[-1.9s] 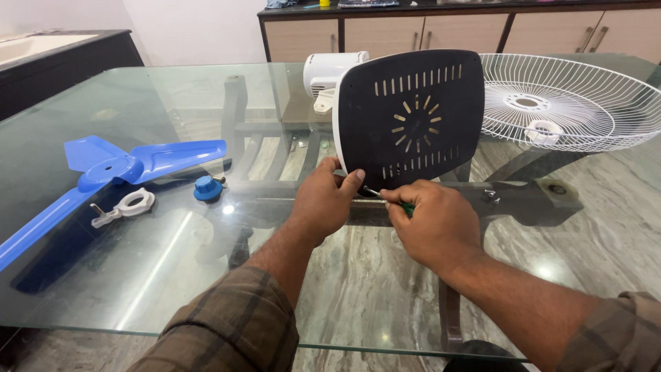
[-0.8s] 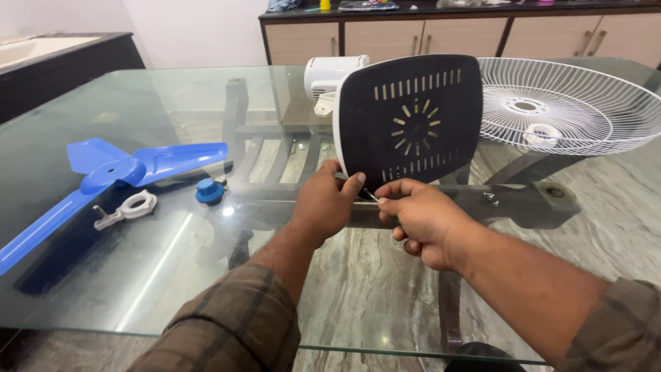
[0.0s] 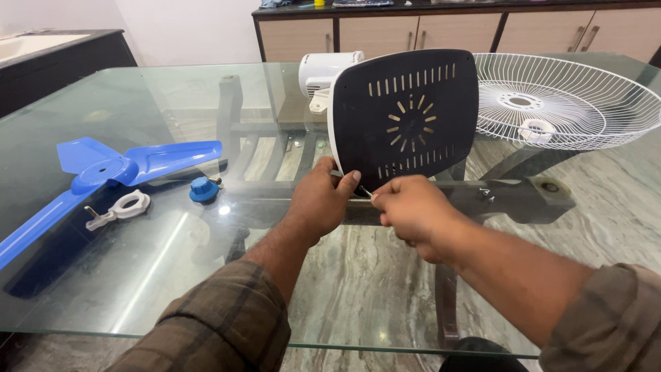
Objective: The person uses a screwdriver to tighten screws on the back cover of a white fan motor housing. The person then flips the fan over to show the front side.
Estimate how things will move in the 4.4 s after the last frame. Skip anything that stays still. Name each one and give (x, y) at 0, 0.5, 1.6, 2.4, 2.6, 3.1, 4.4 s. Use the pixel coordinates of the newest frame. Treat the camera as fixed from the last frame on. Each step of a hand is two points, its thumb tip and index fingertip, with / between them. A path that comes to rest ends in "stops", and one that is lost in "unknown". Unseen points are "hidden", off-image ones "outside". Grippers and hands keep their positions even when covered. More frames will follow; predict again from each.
right hand: (376, 198)/(372, 202) (376, 205)/(376, 200) (376, 202)/(376, 200) (380, 197)/(381, 205) (377, 196)/(378, 204) (382, 197)/(383, 196) (385, 196)/(389, 195)

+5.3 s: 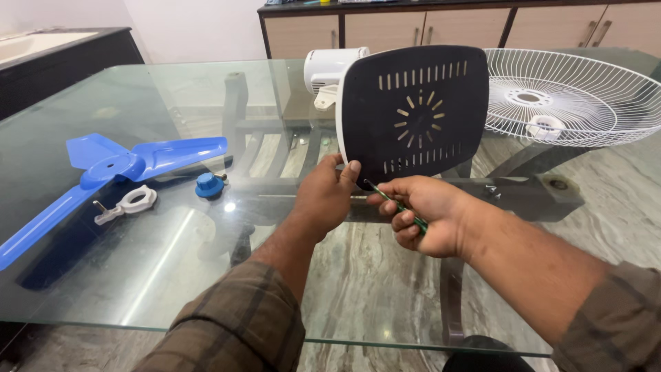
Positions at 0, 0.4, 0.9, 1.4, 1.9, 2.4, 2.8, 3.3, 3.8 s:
white fan body with black vented cover: (415, 117) (409, 119) (391, 118) (369, 118) stops
green-handled screwdriver: (401, 208) (501, 145) (478, 153) (492, 161) (543, 166) (537, 174) (538, 171) (536, 173) (541, 169)
small silver screw: (366, 181) (360, 183) (333, 176) (306, 169) (301, 169) stops
left hand: (357, 163)/(347, 160) (368, 187)/(349, 166) (330, 170)/(324, 152) (318, 174)/(282, 147) (335, 169)/(284, 133) (483, 209)/(475, 199) (499, 188)/(502, 182) (493, 182)/(488, 184) (396, 172)/(394, 177)
right hand: (384, 188)/(379, 200) (489, 132)/(482, 152) (446, 177)/(466, 166) (471, 173)/(480, 164) (517, 184)/(527, 178) (522, 184)/(529, 181) (528, 182)/(533, 179) (524, 185)/(529, 183) (520, 180)/(531, 178)

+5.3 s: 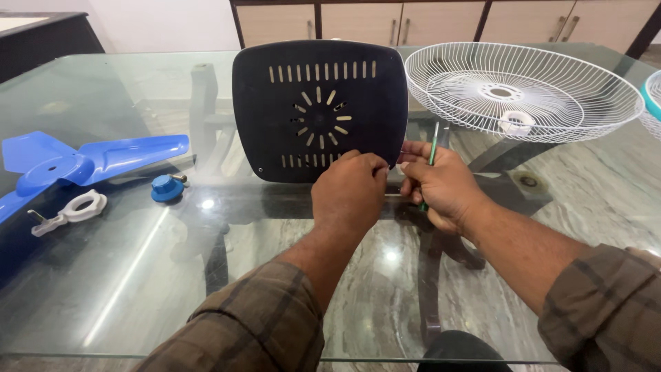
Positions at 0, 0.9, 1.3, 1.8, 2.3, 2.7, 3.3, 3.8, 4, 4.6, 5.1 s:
white fan body with black vented cover: (319, 112) (313, 110) (316, 112) (318, 112) (320, 113) (322, 115) (328, 113) (327, 115) (329, 114) stops
green-handled screwdriver: (431, 163) (427, 165) (425, 166) (426, 167) (425, 168) (426, 178) (414, 200) (412, 199) (412, 200) (418, 191) (418, 195)
left hand: (383, 170)/(381, 172) (381, 163)/(372, 170) (379, 166)/(372, 171) (378, 169)/(372, 175) (299, 146)/(231, 132) (301, 165)/(238, 146) (302, 166)/(245, 158) (301, 168)/(247, 161) (301, 167)/(248, 160) (308, 170)/(256, 165) (310, 169)/(257, 164)
right hand: (403, 165)/(397, 149) (396, 172)/(390, 152) (395, 175)/(391, 156) (396, 177)/(392, 160) (395, 176)/(395, 160) (422, 159)/(415, 164) (403, 201)/(401, 188) (401, 200)/(402, 191) (401, 199)/(401, 191) (409, 189)/(406, 184) (410, 187)/(407, 187)

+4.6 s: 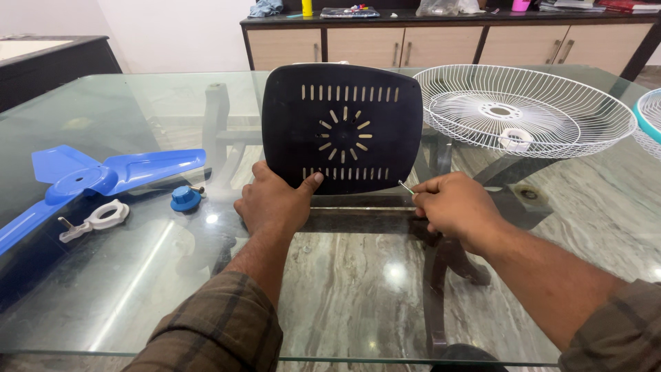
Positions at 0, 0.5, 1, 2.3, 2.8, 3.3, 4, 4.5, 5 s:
green-handled screwdriver: (423, 199) (424, 204) (424, 206) (427, 211) (426, 213) (427, 212) (429, 215) (428, 213) (423, 189)

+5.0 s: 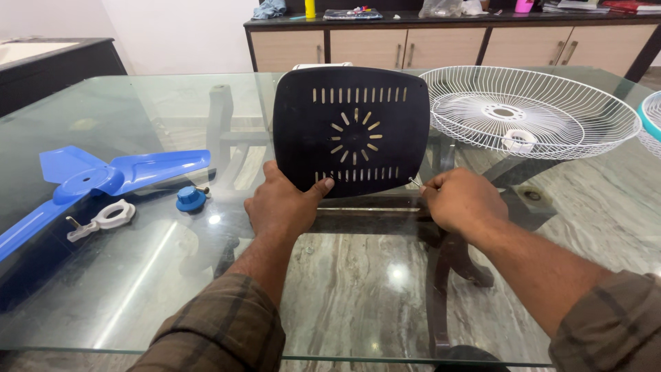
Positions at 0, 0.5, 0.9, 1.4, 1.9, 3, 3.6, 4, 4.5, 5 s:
green-handled screwdriver: (430, 191) (430, 197) (430, 197) (431, 189) (429, 191) (432, 203) (433, 203) (433, 193) (436, 202) (444, 197)
left hand: (330, 182)/(282, 171) (307, 167)/(289, 161) (305, 171)/(286, 156) (305, 171)/(289, 157) (307, 173)/(292, 158) (307, 172)/(289, 159) (306, 173)/(288, 157) (305, 173)/(293, 156) (308, 174)/(294, 158) (311, 175)/(300, 162)
right hand: (425, 191)/(426, 197) (423, 195)/(427, 187) (423, 195)/(425, 188) (431, 190)/(428, 186) (424, 192)/(426, 191) (425, 188)/(418, 189) (422, 185)/(418, 186) (421, 182)/(424, 188) (418, 179)/(419, 184) (422, 175)/(416, 181)

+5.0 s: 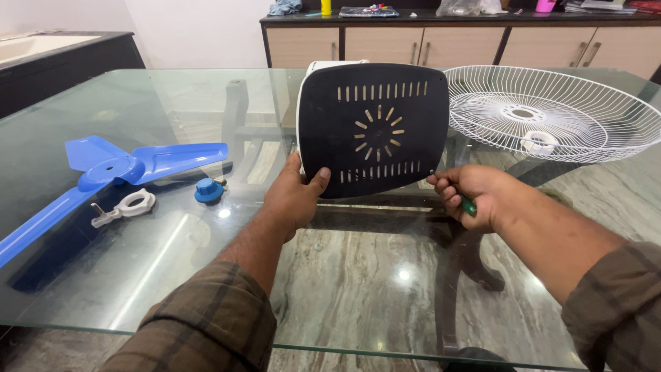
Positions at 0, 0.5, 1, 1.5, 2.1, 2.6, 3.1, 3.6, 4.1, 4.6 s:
green-handled screwdriver: (460, 197) (454, 197) (444, 201) (441, 204) (459, 197) (456, 199) (455, 198) (452, 198) (454, 202) (529, 169)
left hand: (326, 171)/(315, 158) (328, 172)/(313, 158) (333, 172)/(311, 159) (335, 176)/(317, 163) (334, 178)/(318, 163) (336, 177)/(317, 166) (334, 177)/(317, 165) (334, 180)/(318, 164) (338, 182)/(318, 171) (329, 174)/(286, 152)
right hand: (438, 175)/(431, 181) (436, 176)/(426, 184) (434, 179)/(432, 189) (432, 182)/(427, 190) (446, 177)/(431, 183) (443, 177)/(444, 182) (443, 177)/(438, 183) (438, 176)/(433, 183) (433, 180)/(422, 187) (500, 171)/(509, 174)

